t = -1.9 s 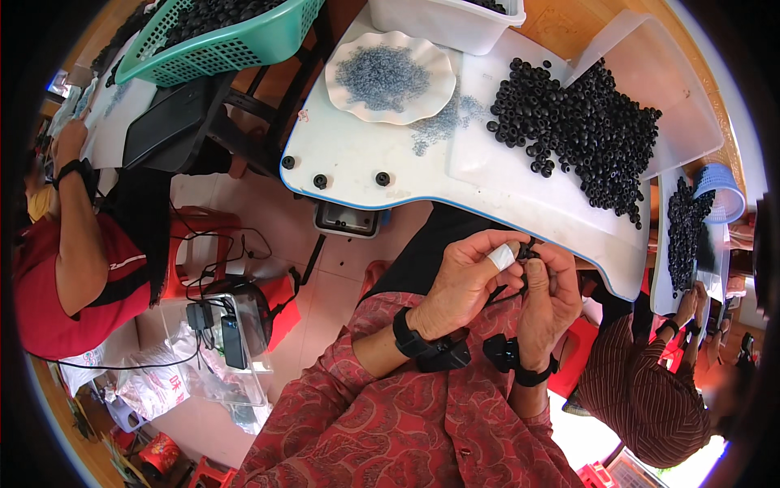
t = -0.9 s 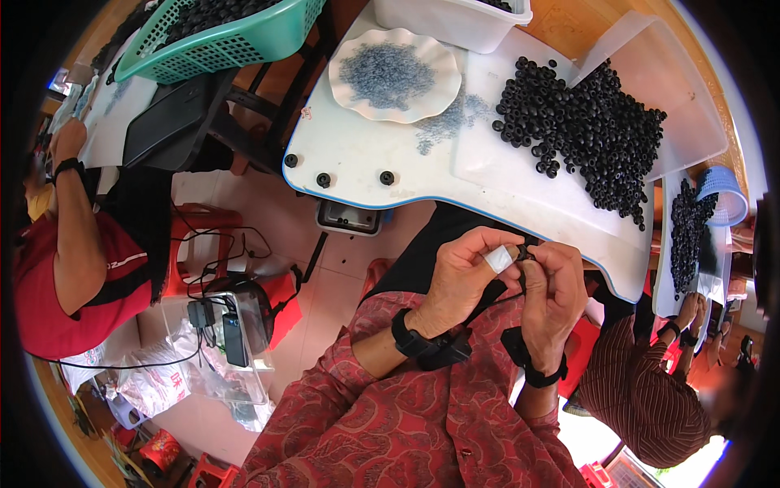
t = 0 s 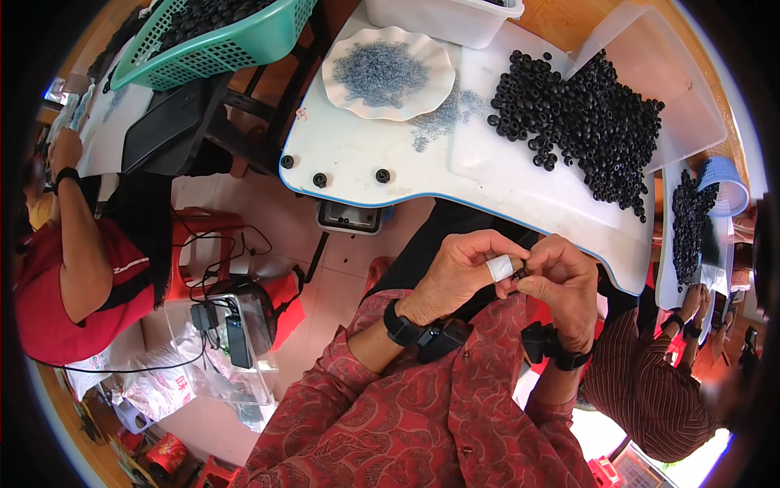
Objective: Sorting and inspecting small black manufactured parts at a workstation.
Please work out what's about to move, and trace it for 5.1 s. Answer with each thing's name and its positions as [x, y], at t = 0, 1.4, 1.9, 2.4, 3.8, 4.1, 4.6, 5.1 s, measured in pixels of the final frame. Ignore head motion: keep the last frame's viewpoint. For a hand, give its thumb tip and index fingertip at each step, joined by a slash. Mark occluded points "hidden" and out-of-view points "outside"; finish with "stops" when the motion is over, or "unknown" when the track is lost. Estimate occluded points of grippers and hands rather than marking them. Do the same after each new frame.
left hand: [513, 261]/[523, 253] [521, 294]/[533, 238] [527, 291]/[536, 242] [527, 289]/[534, 242] [532, 288]/[542, 228] [532, 297]/[543, 240] [528, 290]/[539, 237] [528, 304]/[541, 235]

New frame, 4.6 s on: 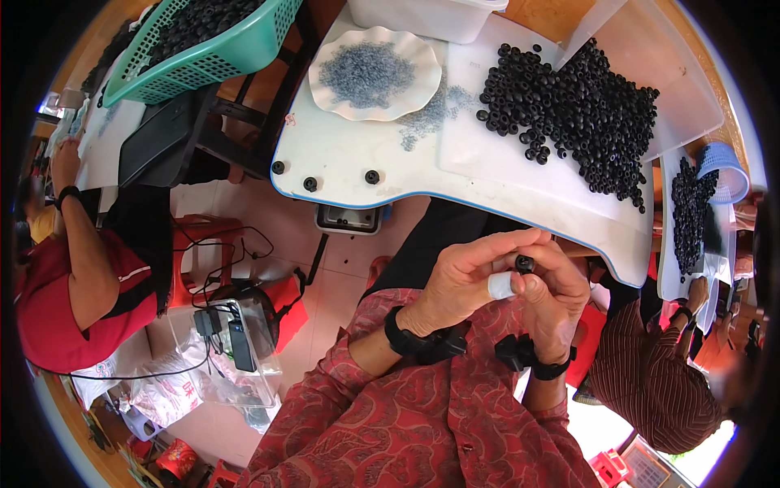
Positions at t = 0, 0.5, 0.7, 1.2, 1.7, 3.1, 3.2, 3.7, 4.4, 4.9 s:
round black plastic part: [524, 264] [523, 266] [515, 258] [514, 252] [494, 228] hidden hidden [432, 183] stops
left hand: [521, 286]/[532, 231] [521, 301]/[532, 229] [516, 291]/[525, 228] [506, 267]/[525, 225] [488, 237]/[495, 211] [444, 196]/[459, 170] [438, 191]/[448, 167] [425, 190]/[429, 167] stops
right hand: [518, 278]/[522, 248] [511, 277]/[522, 249] [507, 270]/[516, 244] [514, 268]/[516, 231] [509, 238]/[505, 227] [478, 180]/[461, 179] [471, 181]/[461, 175] [484, 136]/[476, 121] [478, 127]/[478, 122] [474, 130]/[477, 128]

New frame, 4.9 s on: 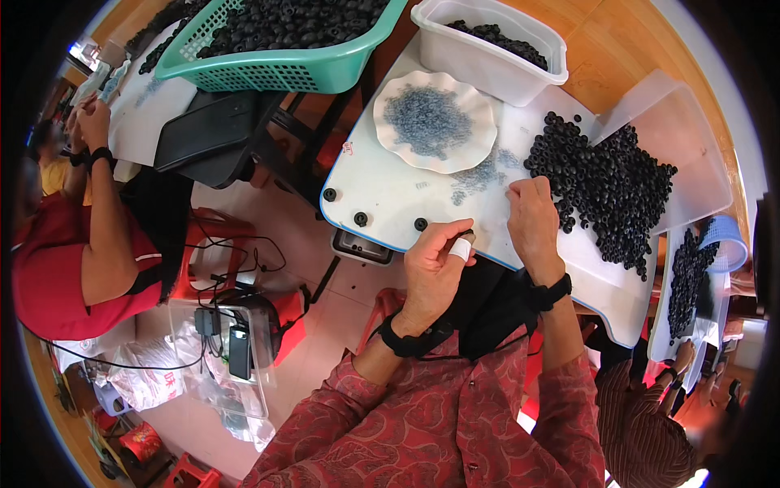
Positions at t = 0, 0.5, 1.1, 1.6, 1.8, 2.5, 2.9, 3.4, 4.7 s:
round black plastic part: [469, 237] [478, 240] [491, 254] [497, 261] [499, 263] [495, 264] [493, 261] [498, 259] [505, 265]
small black plastic insert: [531, 232] [531, 232] [531, 232] [531, 232] [531, 232] [531, 232] [531, 232] [526, 246] [514, 269]
left hand: [465, 243]/[471, 221] [469, 246]/[478, 225] [481, 258]/[491, 237] [488, 266]/[501, 247] [487, 267]/[501, 249] [485, 268]/[499, 250] [481, 264]/[497, 249] [486, 264]/[501, 248] [495, 268]/[507, 250]
right hand: [514, 192]/[517, 191] [509, 234]/[509, 231] [505, 262]/[504, 257] [507, 267]/[507, 264] [508, 266]/[507, 263] [505, 273]/[503, 269] [536, 238]/[538, 226] [527, 251]/[527, 243] [516, 272]/[516, 264]

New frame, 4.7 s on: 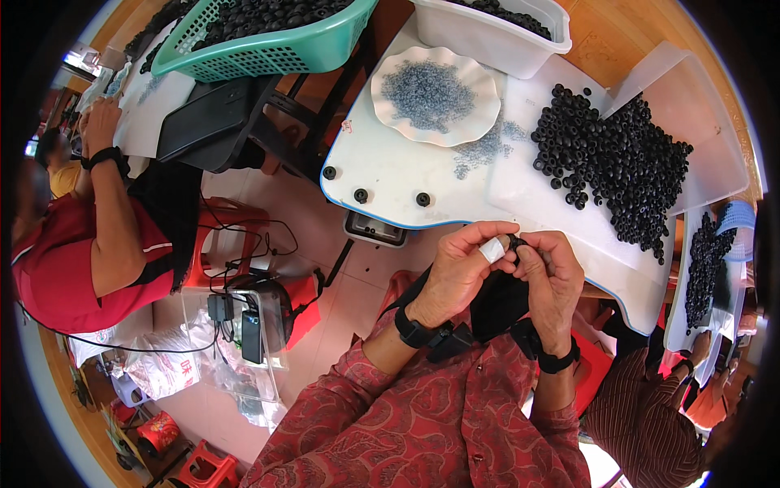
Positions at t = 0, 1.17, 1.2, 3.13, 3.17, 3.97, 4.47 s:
round black plastic part: [512, 242] [517, 269] [517, 270] [523, 268] [523, 268] [525, 273] [522, 259]
left hand: [502, 244]/[514, 225] [506, 265]/[517, 256] [507, 267]/[518, 260] [525, 298]/[536, 246] [525, 297]/[535, 246] [527, 307]/[539, 252] [511, 262]/[525, 236]
right hand: [524, 249]/[524, 240] [521, 280]/[524, 266] [521, 284]/[525, 268] [516, 282]/[524, 258] [516, 282]/[524, 258] [517, 286]/[525, 267] [517, 272]/[521, 247]

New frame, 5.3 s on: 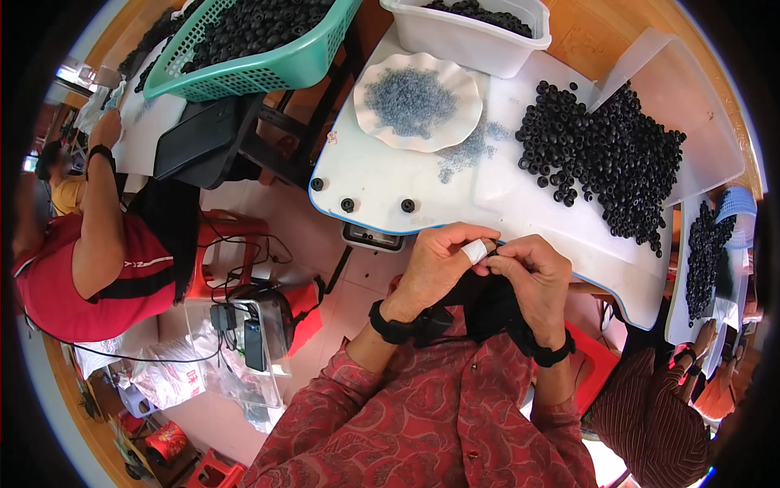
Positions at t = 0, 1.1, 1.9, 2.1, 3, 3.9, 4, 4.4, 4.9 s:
round black plastic part: [496, 246] hidden hidden hidden [521, 221] hidden hidden hidden hidden
round black plastic part: hidden hidden hidden hidden hidden hidden hidden [585, 195] [569, 207]
left hand: [484, 245]/[495, 235] [484, 209]/[501, 192] [502, 225]/[509, 203] [490, 221]/[501, 201] [509, 219]/[521, 206] outside/[499, 4] [499, 11]/[501, 16] [504, 173]/[510, 161] [499, 218]/[503, 205]
right hand: [495, 258]/[501, 254] [512, 209]/[510, 200] [494, 199]/[484, 178] [500, 197]/[491, 174] [524, 231]/[528, 219] [545, 254]/[547, 250] [552, 251]/[553, 248] [583, 222]/[595, 197] [569, 221]/[574, 202]

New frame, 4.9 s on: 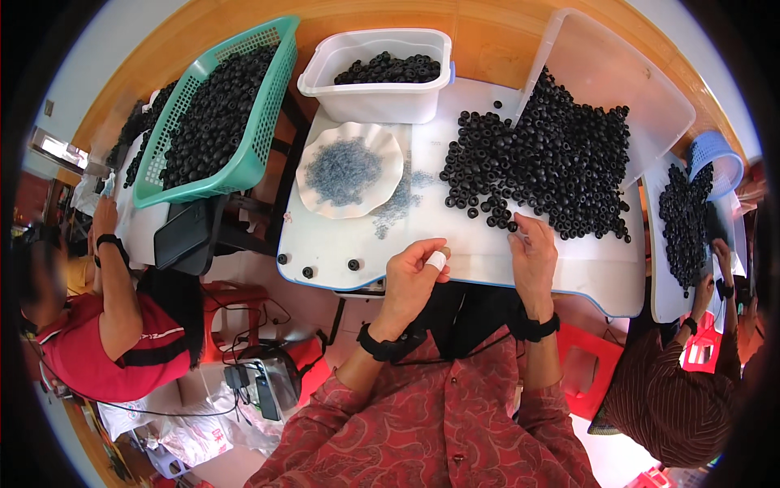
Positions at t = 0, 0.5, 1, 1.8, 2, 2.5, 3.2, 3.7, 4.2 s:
round black plastic part: [512, 226] [497, 239] [463, 245] [404, 254] [404, 255] [407, 256] [405, 255] [407, 256] [414, 259]
tiny translucent washer: hidden hidden hidden hidden hidden hidden hidden [437, 251] [425, 268]
left hand: [440, 256]/[445, 242] [447, 260]/[456, 248] [432, 255]/[438, 241] [399, 257]/[410, 242] [398, 257]/[410, 240] [401, 259]/[410, 243] [400, 259]/[408, 243] [396, 260]/[409, 240] [403, 264]/[414, 246]
right hand: [516, 239]/[516, 219] [497, 248]/[500, 233] [447, 263]/[442, 247] [436, 215]/[437, 204] [432, 215]/[434, 204] [439, 210]/[440, 205] [442, 218]/[443, 216] [446, 250]/[446, 252] [433, 268]/[434, 268]

